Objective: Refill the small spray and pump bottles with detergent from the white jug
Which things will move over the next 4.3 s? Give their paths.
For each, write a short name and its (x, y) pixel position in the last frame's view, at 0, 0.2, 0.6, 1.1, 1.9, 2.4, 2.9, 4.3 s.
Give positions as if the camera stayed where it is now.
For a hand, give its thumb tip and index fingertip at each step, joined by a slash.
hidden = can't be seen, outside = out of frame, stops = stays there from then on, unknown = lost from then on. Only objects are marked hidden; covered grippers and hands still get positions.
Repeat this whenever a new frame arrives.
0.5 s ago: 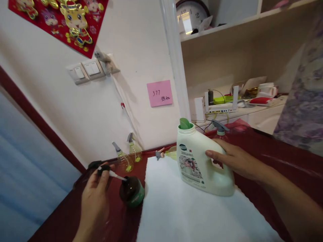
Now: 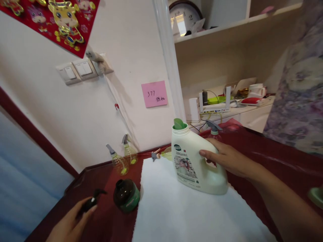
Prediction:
white detergent jug: (196, 162) (196, 162) (196, 162) (196, 163) (188, 173) (180, 181) (180, 176) (170, 169)
dark green round bottle: (127, 195) (127, 195) (127, 195) (127, 187) (144, 192) stops
black pump head with white tube: (91, 202) (90, 207) (89, 216) (88, 228) stops
right hand: (199, 150)/(198, 146) (199, 149)/(198, 145) (199, 150)/(198, 146) (199, 150)/(197, 146) (186, 160)/(191, 147) (176, 177)/(178, 160) (171, 180)/(173, 161) (162, 180)/(169, 159)

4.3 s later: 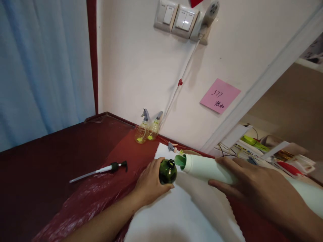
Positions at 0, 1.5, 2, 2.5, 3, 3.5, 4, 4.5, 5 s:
white detergent jug: (242, 183) (247, 182) (247, 182) (247, 183) (248, 183) (230, 187) (237, 178) (212, 171) (212, 172)
dark green round bottle: (168, 172) (167, 172) (167, 171) (168, 171) (168, 171) (167, 171) (162, 156) (150, 157) (179, 214)
left hand: (170, 184)/(165, 159) (170, 184)/(165, 159) (170, 184)/(165, 160) (171, 185)/(165, 159) (170, 184)/(165, 159) (170, 184)/(164, 159) (171, 164)/(161, 141) (161, 164)/(147, 140) outside/(178, 185)
right hand: (214, 182)/(219, 166) (216, 184)/(221, 166) (217, 182)/(222, 169) (216, 183)/(223, 169) (215, 182)/(222, 168) (215, 182)/(219, 167) (258, 166)/(255, 163) (234, 165)/(230, 160) outside/(192, 190)

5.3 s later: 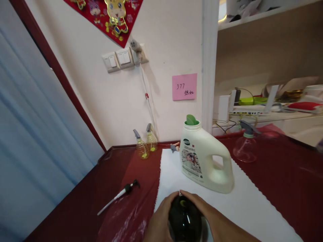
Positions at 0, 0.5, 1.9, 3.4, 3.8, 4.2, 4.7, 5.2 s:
dark green round bottle: (186, 218) (189, 215) (188, 219) (191, 221) (191, 222) (191, 222) (193, 215) (185, 221)
black pump head with white tube: (127, 190) (127, 190) hidden hidden hidden (184, 199) (185, 195) (194, 200)
left hand: outside/(180, 193) (152, 191)/(152, 176) unknown
right hand: outside/(176, 192) (187, 234)/(182, 195) (187, 237)/(179, 194) (186, 241)/(179, 193) outside/(179, 192) outside/(179, 192) outside/(186, 190) (194, 214)/(185, 190)

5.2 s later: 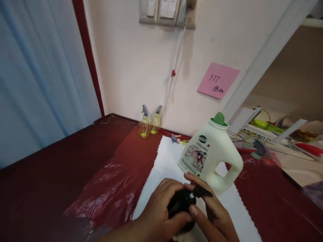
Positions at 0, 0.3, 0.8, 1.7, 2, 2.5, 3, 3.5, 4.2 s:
left hand: (190, 217)/(191, 192) (189, 219)/(190, 195) (189, 216)/(189, 196) (191, 226)/(185, 187) (190, 226)/(185, 188) (192, 228)/(185, 184) (192, 230)/(185, 185) (191, 227)/(184, 185) (190, 227)/(185, 188)
right hand: (193, 207)/(188, 183) (189, 204)/(185, 189) (185, 205)/(190, 192) (189, 205)/(185, 188) (189, 209)/(184, 183) (191, 210)/(184, 185) (190, 205)/(184, 185) (189, 210)/(184, 186) (188, 203)/(185, 188)

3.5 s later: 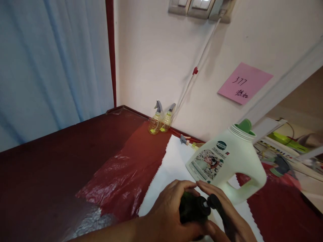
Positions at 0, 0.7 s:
right hand: (203, 217)/(198, 190) (202, 209)/(198, 192)

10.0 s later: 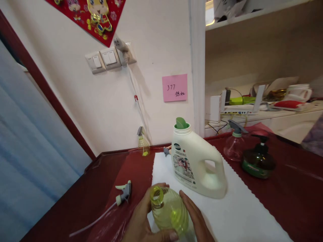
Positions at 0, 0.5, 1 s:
yellow translucent spray bottle: (170, 212) (175, 204) (177, 205)
left hand: (174, 235)/(164, 187) (180, 215)/(173, 186) (180, 223)/(173, 185)

